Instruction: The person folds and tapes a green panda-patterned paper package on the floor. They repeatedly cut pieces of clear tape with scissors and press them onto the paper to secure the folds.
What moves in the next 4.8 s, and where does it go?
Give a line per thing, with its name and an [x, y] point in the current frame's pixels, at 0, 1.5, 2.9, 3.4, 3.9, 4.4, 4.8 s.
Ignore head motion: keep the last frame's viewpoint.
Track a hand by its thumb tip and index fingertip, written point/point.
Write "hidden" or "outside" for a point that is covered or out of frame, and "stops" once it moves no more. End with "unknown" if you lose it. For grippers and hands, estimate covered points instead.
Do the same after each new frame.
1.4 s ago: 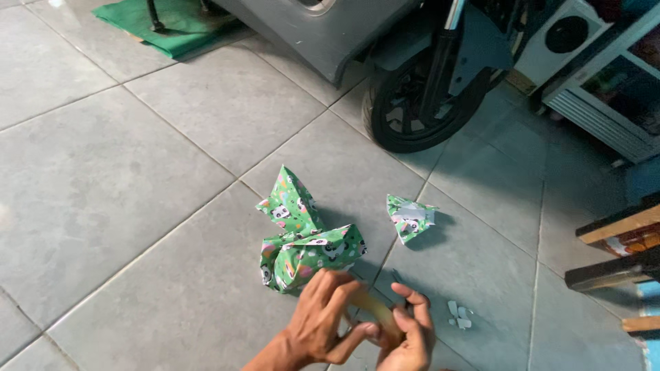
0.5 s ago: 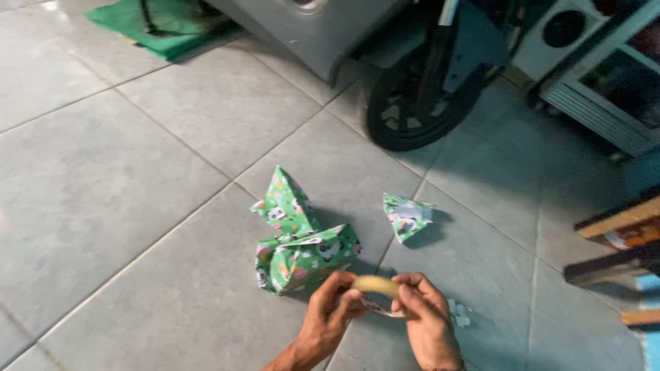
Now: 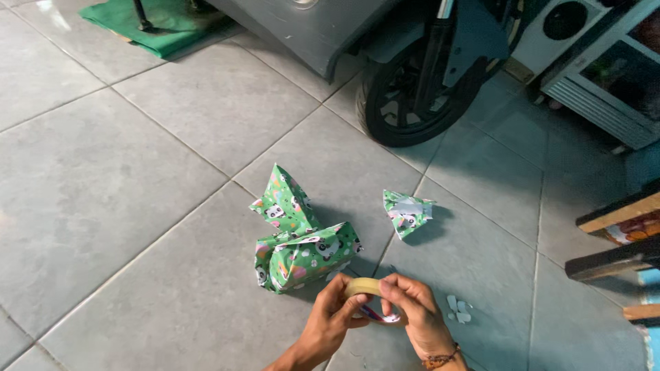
roll of clear tape: [371, 298] [375, 296] [351, 329] [356, 328] [359, 325] stops
red and black scissors: hidden [406, 290] [401, 284] [405, 293] [399, 300] [391, 300] [391, 299]
left hand: [362, 295]/[361, 295] [360, 299]/[358, 293] [340, 294]/[334, 286] [353, 303]/[338, 281] [351, 304]/[344, 282] [352, 311]/[352, 284] [354, 316]/[355, 287]
right hand: [387, 284]/[381, 295] [363, 314]/[370, 281] [406, 295]/[410, 279] [406, 306]/[411, 287] [409, 324]/[401, 305] [404, 321]/[399, 296] [408, 318]/[401, 295]

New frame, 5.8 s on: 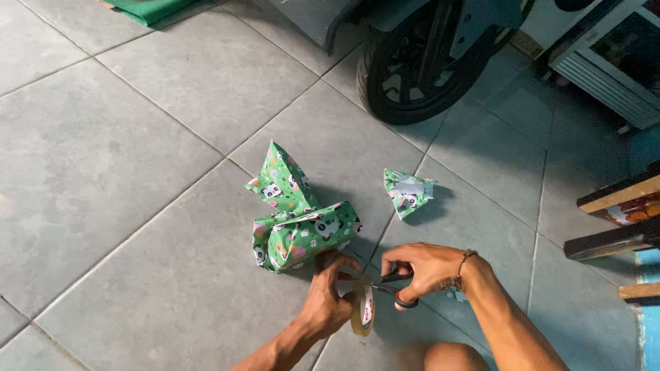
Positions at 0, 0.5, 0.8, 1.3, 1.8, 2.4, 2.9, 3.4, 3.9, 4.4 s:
roll of clear tape: [363, 308] [360, 309] [361, 308] [363, 306] [363, 304] hidden hidden [400, 262] stops
red and black scissors: [386, 285] [394, 278] [385, 277] [413, 280] [408, 278] stops
piece of clear tape: hidden hidden hidden [353, 264] [343, 263] [375, 250] [377, 252] [362, 234] [348, 223] [338, 226]
left hand: [353, 299]/[357, 268] [356, 302]/[357, 267] [351, 301]/[358, 268] [359, 293]/[356, 258] [362, 292]/[346, 255] [358, 285]/[368, 248] [359, 284]/[373, 252] [319, 238]/[292, 194] [336, 253]/[322, 216] [318, 239]/[330, 227]
right hand: [402, 306]/[396, 282] [411, 298]/[408, 275] [401, 296]/[393, 274] [417, 289]/[422, 269] [362, 320]/[358, 306] [402, 255]/[382, 251] [376, 258]/[372, 262] [376, 228]/[371, 229] [356, 221]/[352, 226] [345, 223]/[348, 222]

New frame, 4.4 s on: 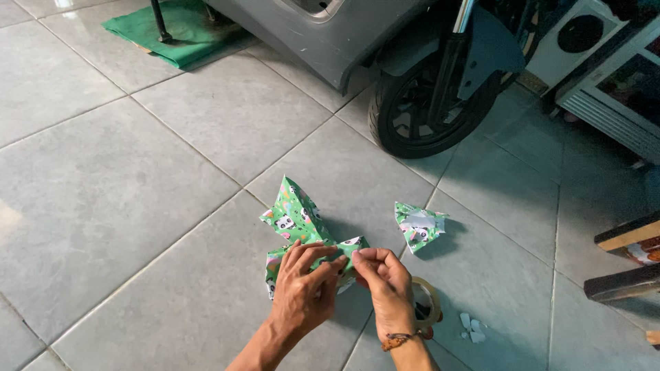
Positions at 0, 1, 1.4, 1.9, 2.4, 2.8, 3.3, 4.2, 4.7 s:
roll of clear tape: [420, 302] [420, 302] [420, 302] [420, 302] [420, 302] [420, 302] [420, 302] [398, 312] [398, 327]
left hand: [332, 273]/[344, 261] [345, 283]/[343, 265] [344, 285]/[339, 274] [345, 286]/[340, 276] [343, 284]/[337, 269] [343, 287]/[334, 271] [349, 288]/[340, 259] [365, 319]/[360, 294] [376, 313]/[379, 304]
right hand: [358, 256]/[361, 255] [362, 270]/[357, 272] [358, 270]/[357, 276] [356, 270]/[353, 277] [356, 272]/[352, 280] [353, 272]/[346, 280] [386, 293]/[388, 297] [400, 323]/[397, 326] [387, 348]/[386, 347]

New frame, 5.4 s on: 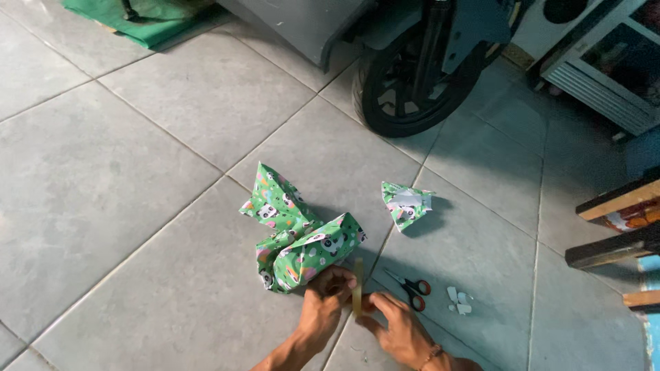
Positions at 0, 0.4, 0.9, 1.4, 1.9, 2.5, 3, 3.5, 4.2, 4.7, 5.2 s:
roll of clear tape: [358, 289] [373, 255] [384, 253] [382, 254] [382, 277] [400, 290] [408, 305] [412, 310] stops
red and black scissors: [409, 288] [409, 288] [399, 281] [408, 292] [413, 298] [411, 287] [440, 283] [433, 281] [425, 286] [431, 288] [424, 277]
left hand: [352, 282]/[352, 279] [377, 280]/[369, 261] [377, 265]/[374, 250] [372, 254]/[368, 245] [375, 256]/[364, 247] [380, 272]/[380, 254] [381, 282]/[382, 261] [373, 290]/[381, 263] [375, 288]/[384, 265] [376, 290]/[383, 265] [376, 292]/[381, 259]
right hand: [369, 324]/[366, 305] [369, 288]/[367, 278] [402, 286]/[396, 271] [409, 305]/[409, 279] [421, 307]/[416, 279] [411, 292]/[411, 273] [438, 302]/[429, 272] [433, 295]/[422, 266] [427, 301]/[415, 270] [429, 300]/[421, 277] [422, 293]/[415, 269]

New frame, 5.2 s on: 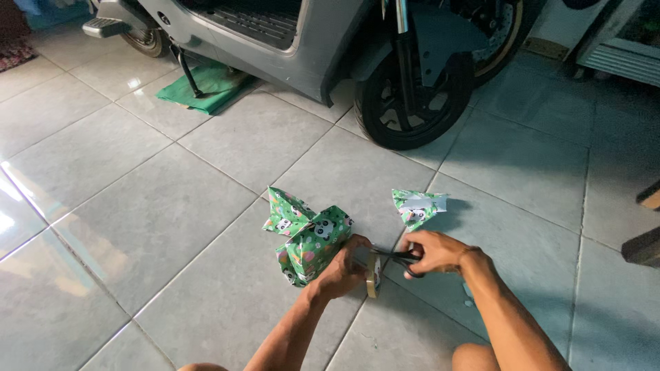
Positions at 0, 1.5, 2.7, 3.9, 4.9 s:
roll of clear tape: [373, 276] [397, 271] stops
red and black scissors: [400, 257] [425, 281] stops
piece of clear tape: hidden [385, 245] [360, 239] [334, 234] hidden
left hand: [367, 274]/[370, 246] [378, 255]/[384, 240] [328, 241]/[316, 214] [330, 250]/[330, 224] [332, 249]/[328, 228]
right hand: [410, 276]/[407, 257] [387, 249]/[378, 247] [364, 220]/[365, 222] [339, 233]/[353, 232] [342, 240]/[342, 244]

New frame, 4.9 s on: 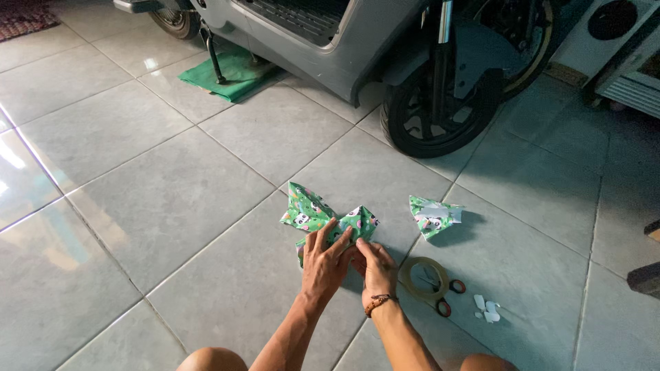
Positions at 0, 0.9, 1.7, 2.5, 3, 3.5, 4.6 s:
roll of clear tape: [424, 278] [424, 278] [424, 278] [424, 278] [424, 278] [431, 280] [442, 282]
right hand: [362, 243]/[360, 247] [362, 239]/[361, 247] [362, 242]/[364, 248] [360, 254]/[352, 249] [375, 273]/[372, 270] [413, 295]/[416, 290] [404, 298]/[412, 285]

